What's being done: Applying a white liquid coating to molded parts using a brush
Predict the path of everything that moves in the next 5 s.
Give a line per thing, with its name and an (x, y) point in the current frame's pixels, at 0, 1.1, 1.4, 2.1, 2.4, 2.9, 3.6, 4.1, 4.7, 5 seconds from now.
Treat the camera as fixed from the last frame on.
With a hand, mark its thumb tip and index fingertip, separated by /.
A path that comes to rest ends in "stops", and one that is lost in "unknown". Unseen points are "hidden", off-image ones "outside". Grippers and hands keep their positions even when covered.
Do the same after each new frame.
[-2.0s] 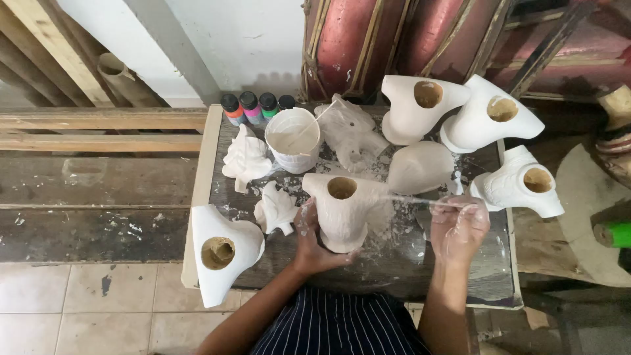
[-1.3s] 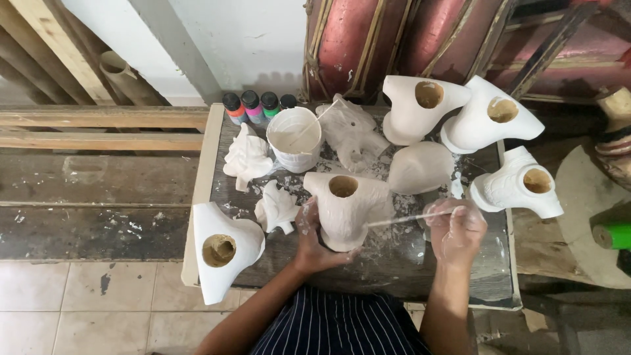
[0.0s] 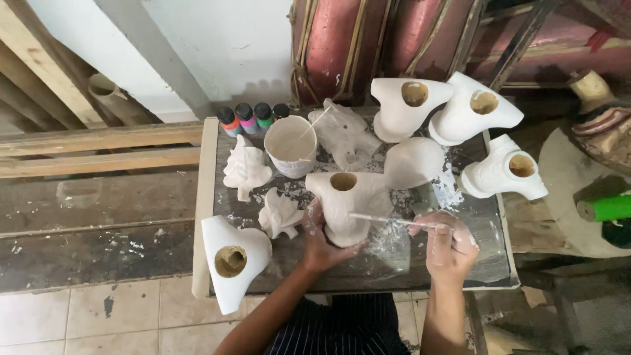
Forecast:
off-white puppet torso: (345, 205) (349, 207) (351, 208) (352, 207) (350, 206) (347, 203) (348, 197) (350, 198) (361, 197) (360, 197)
thin paintbrush: (402, 222) (404, 197) (399, 193) (402, 189) (406, 187) (409, 196) (410, 214) (412, 194) (410, 184) (388, 179)
left hand: (361, 247)/(322, 202) (364, 249)/(329, 208) (366, 247)/(327, 201) (367, 249)/(328, 203) (364, 249)/(331, 208) (365, 245)/(322, 205) (368, 244)/(316, 204) (366, 243)/(315, 205) (380, 237)/(329, 199) (379, 237)/(329, 191)
right hand: (444, 227)/(421, 225) (448, 196)/(427, 203) (446, 190)/(426, 198) (447, 185)/(428, 185) (451, 184)/(433, 184) (456, 190)/(436, 195) (450, 203)/(432, 206) (458, 191)/(439, 192) (457, 185)/(440, 185) (420, 178)/(404, 180)

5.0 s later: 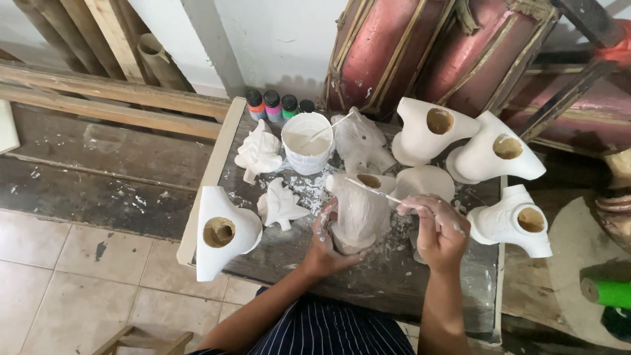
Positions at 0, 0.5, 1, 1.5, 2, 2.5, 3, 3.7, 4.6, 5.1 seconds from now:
off-white puppet torso: (359, 210) (358, 208) (357, 208) (355, 208) (357, 210) (348, 215) (346, 215) (355, 225) (363, 232) (360, 230)
thin paintbrush: (388, 197) (388, 201) (395, 210) (388, 211) (395, 151) (299, 129) (298, 127) (425, 143) (436, 254) (428, 247)
left hand: (367, 254)/(331, 196) (366, 255)/(332, 203) (364, 256)/(334, 201) (363, 253)/(329, 195) (360, 255)/(322, 208) (351, 262)/(321, 213) (347, 265)/(319, 215) (345, 266)/(321, 220) (348, 266)/(357, 235) (335, 261)/(363, 251)
right hand: (420, 204)/(404, 203) (421, 206)/(404, 204) (407, 209)/(396, 208) (408, 211)/(396, 212) (449, 152)/(430, 153) (296, 135)/(317, 139) (295, 128)/(315, 134) (483, 149)/(463, 147) (495, 266)/(475, 265) (480, 262)/(466, 257)

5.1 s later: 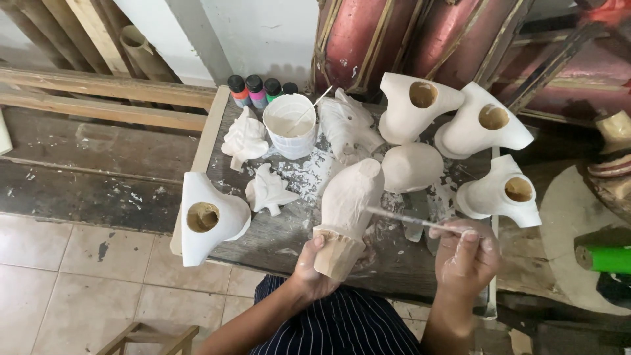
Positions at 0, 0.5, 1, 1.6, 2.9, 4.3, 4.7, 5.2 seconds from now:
off-white puppet torso: (349, 209) (349, 208) (347, 204) (345, 197) (341, 193) (339, 194) stops
thin paintbrush: (416, 221) (417, 222) (420, 220) (409, 225) (420, 204) (413, 200) stops
left hand: (324, 241)/(354, 231) (329, 242)/(354, 225) (335, 242)/(333, 202) (333, 237)/(323, 193) (325, 231)/(323, 191) (328, 232)/(319, 194) (328, 231)/(320, 198) (324, 227)/(319, 187)
right hand: (468, 232)/(454, 228) (471, 235)/(456, 230) (469, 235)/(457, 230) (468, 226)/(449, 225) (471, 220)/(457, 212) (461, 229)/(448, 218) (459, 227)/(445, 216) (463, 229)/(455, 218)

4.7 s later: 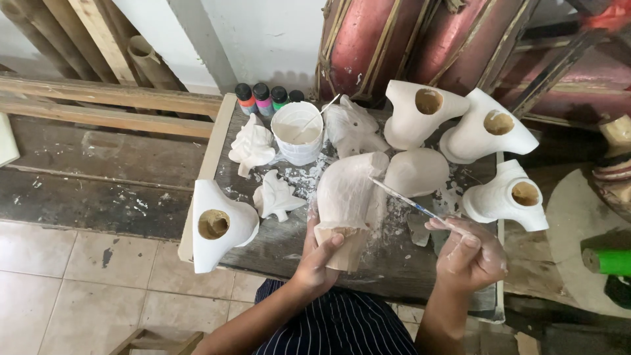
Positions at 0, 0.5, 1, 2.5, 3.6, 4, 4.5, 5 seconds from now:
thin paintbrush: (419, 208) (422, 209) (414, 209) (411, 226) (409, 227) (414, 232) (421, 237) (494, 231)
left hand: (339, 237)/(329, 204) (336, 234)/(328, 194) (339, 237)/(329, 200) (335, 239)/(334, 196) (317, 232)/(350, 227) (336, 244)/(334, 194) (348, 254)/(322, 188) (361, 240)/(322, 189)
right hand: (471, 232)/(456, 222) (474, 234)/(466, 223) (465, 230)/(447, 221) (469, 223)/(448, 224) (467, 223)/(448, 222) (486, 229)/(462, 232) (489, 231)/(467, 233) (551, 249)/(531, 240)

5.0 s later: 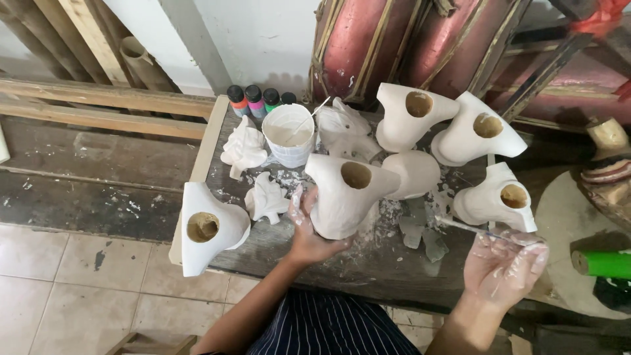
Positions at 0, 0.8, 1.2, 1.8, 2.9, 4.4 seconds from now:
off-white puppet torso: (347, 195) (378, 226) (382, 232) (352, 192) (339, 193) (345, 191)
thin paintbrush: (483, 232) (428, 153) (450, 156) (389, 123) (290, 111) (388, 206)
left hand: (352, 241)/(314, 191) (345, 289)/(353, 208) (340, 277)/(358, 173) (360, 227)/(309, 183) (341, 241)/(291, 192) (342, 242)/(298, 187)
right hand: (538, 250)/(519, 241) (478, 211)/(476, 194) (502, 234)/(476, 200) (377, 170)/(376, 153) (277, 114)/(287, 126) (432, 214)/(424, 205)

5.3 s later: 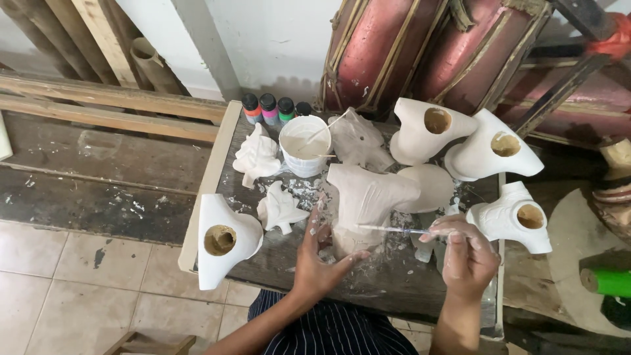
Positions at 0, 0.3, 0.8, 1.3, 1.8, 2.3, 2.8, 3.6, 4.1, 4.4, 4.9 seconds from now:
off-white puppet torso: (365, 204) (366, 202) (373, 197) (374, 195) (369, 200) (375, 202) (368, 202) (364, 206) (359, 211) (355, 210) (362, 209)
thin paintbrush: (406, 231) (406, 230) (428, 212) (427, 216) (444, 214) (452, 216) (424, 212) (381, 150) (296, 140) (304, 127) (401, 211)
left hand: (365, 256)/(318, 202) (367, 255)/(316, 197) (377, 250)/(328, 191) (379, 249)/(328, 186) (373, 255)/(323, 195) (378, 258)/(323, 201) (373, 256)/(321, 200) (361, 257)/(320, 198) (354, 261)/(316, 210) (352, 258)/(315, 207) (357, 257)/(320, 208)
right hand: (455, 233)/(439, 229) (455, 233)/(435, 229) (481, 219)/(458, 218) (475, 230)/(453, 222) (486, 233)/(473, 223) (494, 226)/(476, 223) (473, 223)/(455, 216) (423, 149)/(413, 144) (296, 144)/(309, 151) (314, 116)/(307, 126) (450, 222)/(437, 214)

